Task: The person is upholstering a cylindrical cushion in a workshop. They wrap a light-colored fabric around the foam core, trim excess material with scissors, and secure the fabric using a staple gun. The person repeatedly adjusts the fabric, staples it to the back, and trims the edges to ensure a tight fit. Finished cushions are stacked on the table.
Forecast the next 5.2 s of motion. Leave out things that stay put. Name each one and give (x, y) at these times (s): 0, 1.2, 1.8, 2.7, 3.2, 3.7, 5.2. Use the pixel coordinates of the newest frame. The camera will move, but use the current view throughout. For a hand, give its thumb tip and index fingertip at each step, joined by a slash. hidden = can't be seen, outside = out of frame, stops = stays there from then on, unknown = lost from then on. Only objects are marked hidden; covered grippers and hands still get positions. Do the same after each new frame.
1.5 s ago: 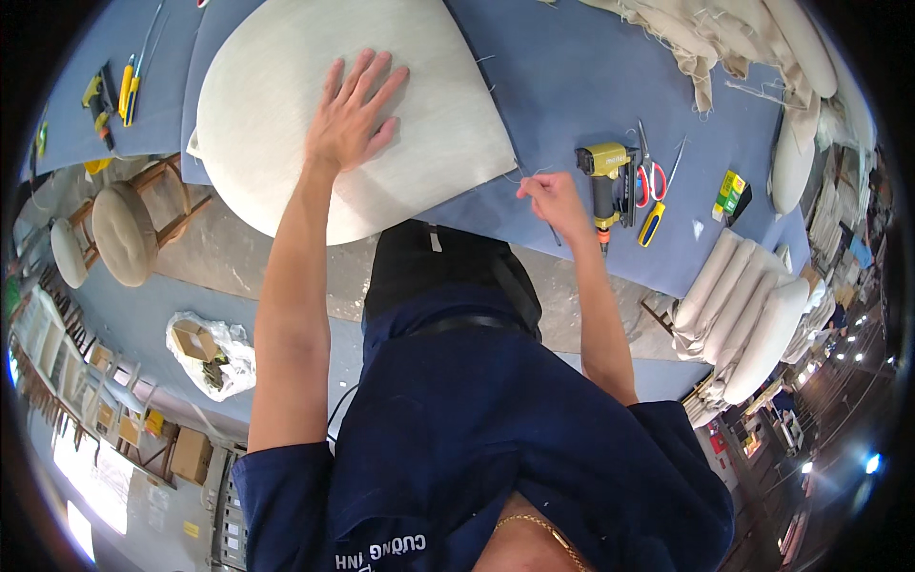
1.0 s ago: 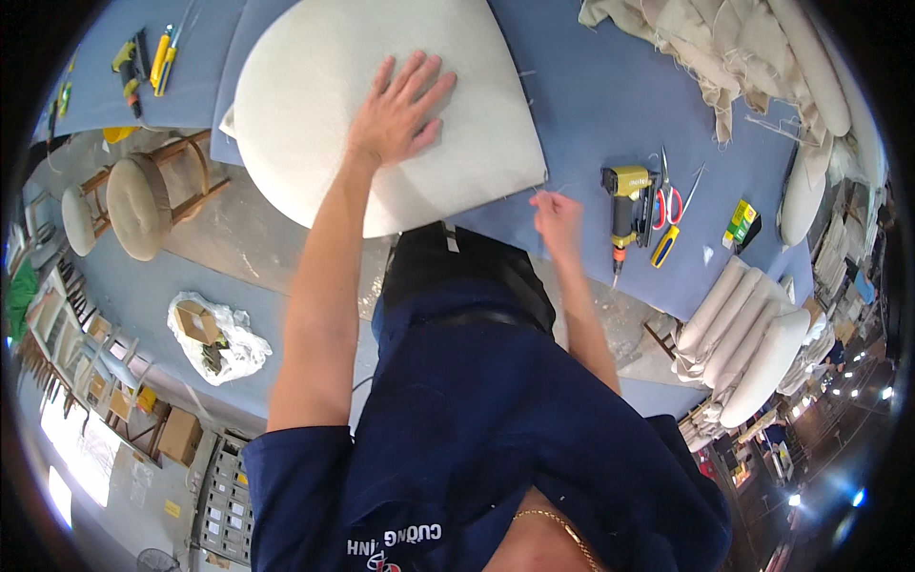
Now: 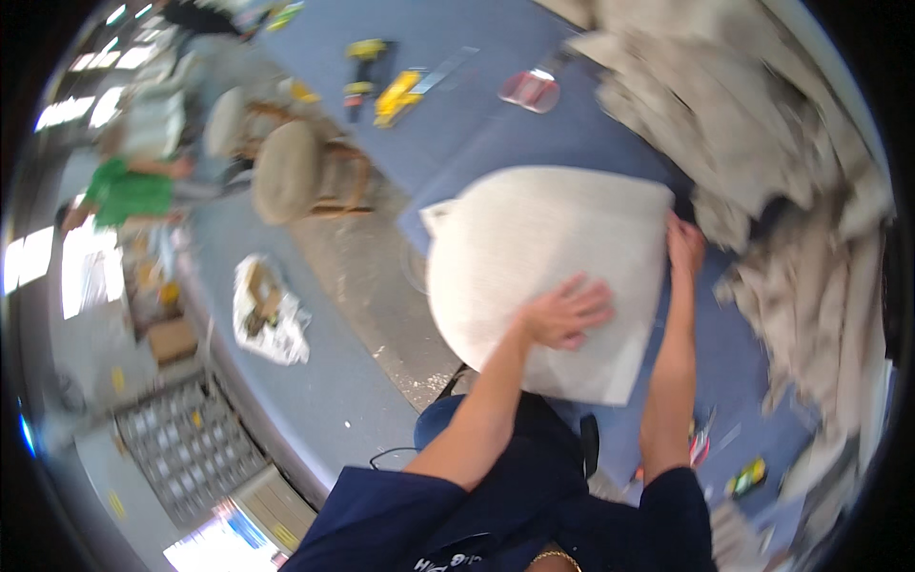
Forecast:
cream upholstered seat cushion: (550, 279) (550, 279) (535, 276) (574, 240) (538, 262) (586, 329) hidden
left hand: (579, 339)/(609, 311) (564, 337)/(596, 310) (646, 226)/(646, 206) (519, 175)/(529, 150) (391, 250)/(389, 242) (414, 404)/(411, 376) unknown
right hand: (666, 212)/(668, 226) (655, 224)/(645, 246) (636, 387)/(623, 393) (578, 378)/(597, 366) (651, 321)/(645, 303) (662, 404)/(684, 381) outside/(750, 545)

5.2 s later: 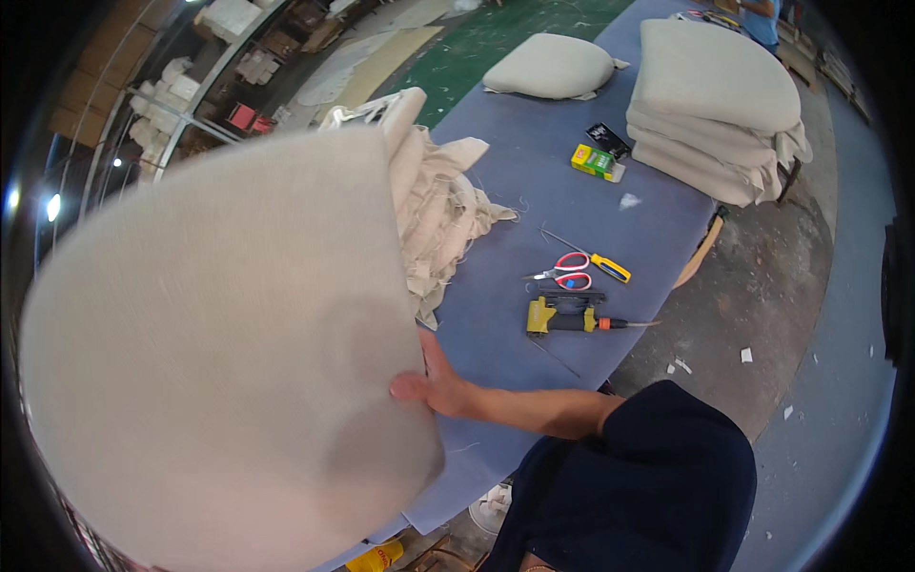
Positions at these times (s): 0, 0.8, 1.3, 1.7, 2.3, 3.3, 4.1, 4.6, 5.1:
cream upholstered seat cushion: (236, 350) (205, 179) (326, 170) (326, 170) (332, 163) (327, 169) stops
thin dark metal pick: (553, 355) (553, 355) (553, 355) (553, 355) (553, 355) (547, 354) (489, 230) (438, 136) (415, 102)
left hand: outside/(122, 553) (421, 516)/(411, 514) (438, 496)/(431, 494) (338, 375)/(296, 342) (306, 285)/(303, 223) (472, 414)/(445, 387) (545, 423)/(496, 408) (528, 392)/(476, 393) (537, 394)/(476, 398)
right hand: (383, 384)/(375, 322) (247, 109)/(280, 100) (461, 373)/(458, 362) (511, 396)/(497, 383) (511, 397)/(497, 384) (554, 373)/(553, 360) (530, 373)/(531, 379) (459, 162)/(452, 158) (430, 116)/(429, 123)

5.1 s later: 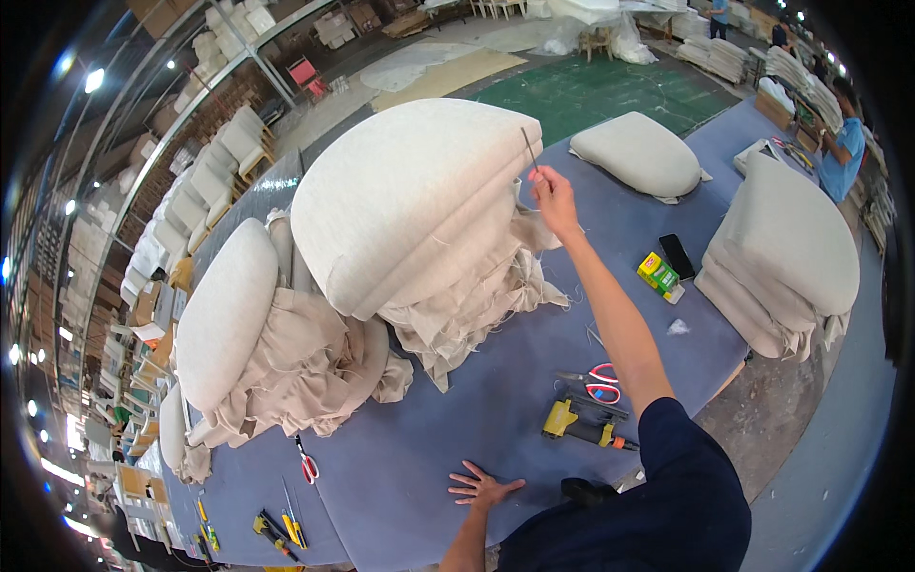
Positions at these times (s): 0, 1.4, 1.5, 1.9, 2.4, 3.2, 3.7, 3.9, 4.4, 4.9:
cream seat cushion with black underside and loose fabric: (226, 315) (226, 315) (226, 315) (226, 315) (226, 315) (226, 315) (232, 312) (237, 303) (211, 367) (338, 457)
thin dark metal pick: (530, 153) (469, 251) (421, 255) hidden hidden (520, 452) (521, 458) (518, 453) (516, 451) (523, 448)
left hand: (525, 481)/(460, 466) (530, 477)/(467, 461) (528, 477)/(464, 462) (529, 471)/(467, 456) (513, 482)/(478, 465) (314, 421)/(295, 399) (245, 362)/(217, 333) (248, 368)/(220, 337) (211, 434)/(183, 389) (282, 482)/(242, 458)
right hand: (536, 173)/(530, 180) (490, 270)/(486, 274) (446, 282)/(443, 281) (408, 317)/(409, 316) (521, 443)/(524, 450) (534, 449)/(549, 461) (537, 455)/(551, 469) (530, 457)/(542, 471) (520, 455)/(526, 470) (528, 453)/(537, 469)

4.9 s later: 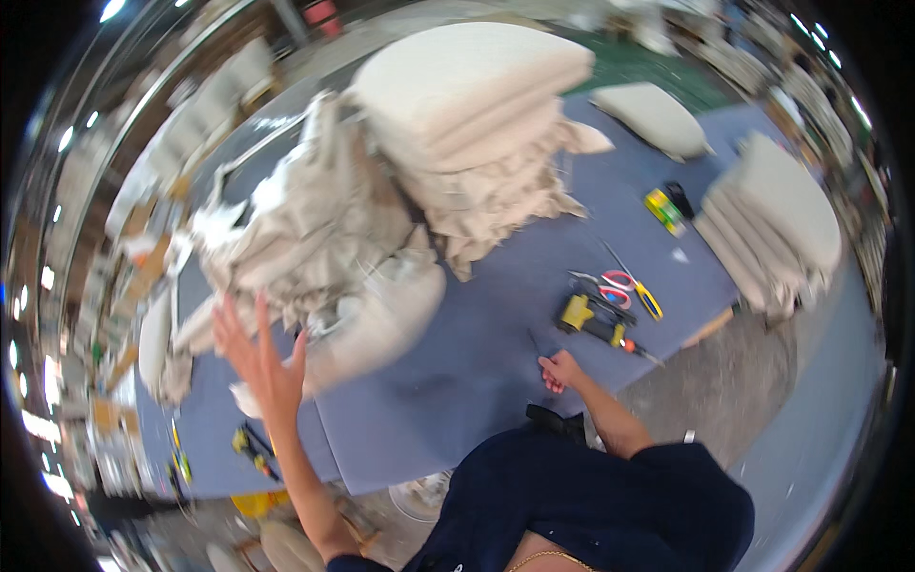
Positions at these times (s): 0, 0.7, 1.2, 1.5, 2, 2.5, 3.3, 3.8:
cream seat cushion with black underside and loose fabric: (355, 329) (416, 396) stops
thin dark metal pick: (536, 345) (521, 360) (519, 350) (520, 355) (529, 358) (539, 361) stops
left hand: (296, 338)/(259, 297) (534, 498)/(547, 488) (562, 495)/(575, 489) (592, 504)/(604, 497) (641, 511)/(649, 501) (631, 488)/(636, 476) (610, 516)/(612, 504) (600, 514)/(598, 511)
right hand: (535, 359)/(543, 378) (524, 377)/(532, 400) (522, 370)/(532, 393) (525, 373)/(535, 392) (529, 356)/(523, 355) (565, 419)/(560, 412) (569, 412)/(572, 411) (572, 412)/(574, 410)

